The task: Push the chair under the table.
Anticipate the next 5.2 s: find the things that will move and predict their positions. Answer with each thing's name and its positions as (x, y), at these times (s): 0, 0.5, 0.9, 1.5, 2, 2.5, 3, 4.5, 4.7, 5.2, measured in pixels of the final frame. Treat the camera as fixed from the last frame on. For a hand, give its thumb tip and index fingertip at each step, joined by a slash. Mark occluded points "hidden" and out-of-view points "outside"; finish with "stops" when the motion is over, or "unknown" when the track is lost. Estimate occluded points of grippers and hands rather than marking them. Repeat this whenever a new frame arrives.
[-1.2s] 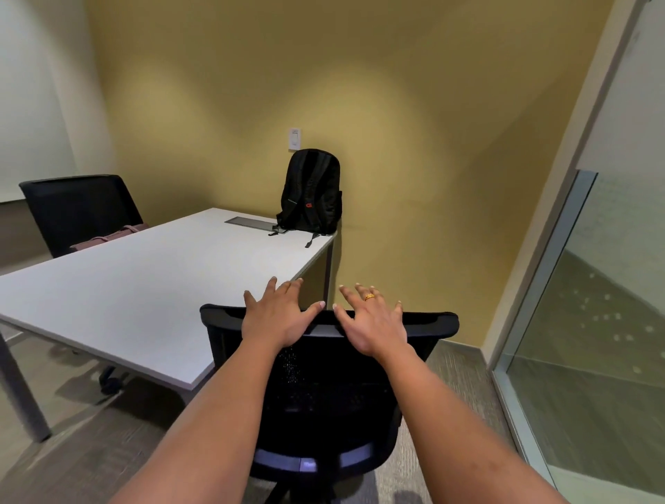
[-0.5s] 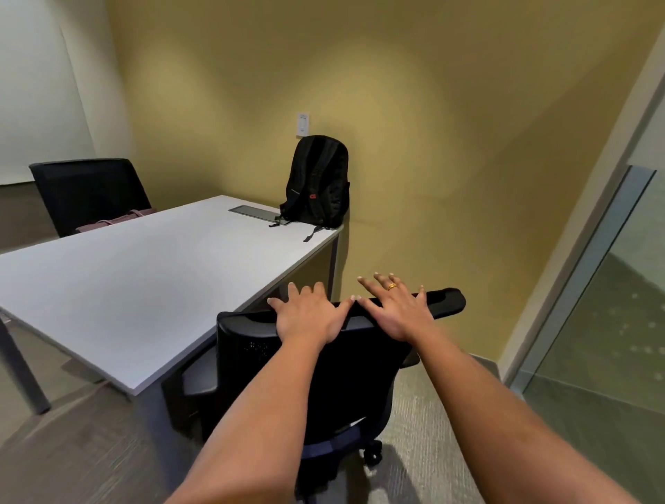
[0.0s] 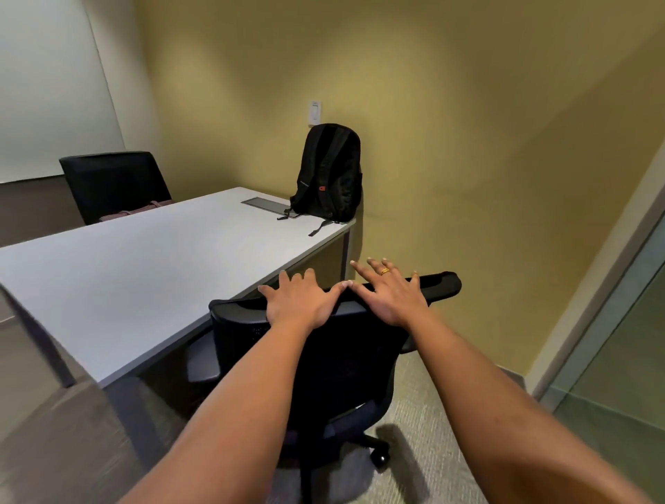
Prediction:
black mesh office chair: (324, 369) (389, 341) (410, 318) (417, 291) (431, 274) (432, 267) (416, 259) (348, 230) (343, 231) (338, 231)
left hand: (345, 281)/(308, 272) (389, 260)/(347, 263) (405, 244)/(359, 248) (403, 231)/(361, 232) (415, 220)/(375, 224) (413, 213)/(378, 212) (397, 210)/(362, 207) (332, 189)/(304, 188) (325, 189)/(298, 188) (317, 190)/(291, 188)
right hand: (347, 280)/(352, 259) (390, 261)/(382, 244) (401, 243)/(391, 228) (404, 228)/(390, 216) (413, 218)/(396, 208) (412, 211)/(395, 203) (397, 208)/(380, 200) (332, 189)/(322, 180) (327, 190)/(316, 182) (322, 191)/(312, 183)

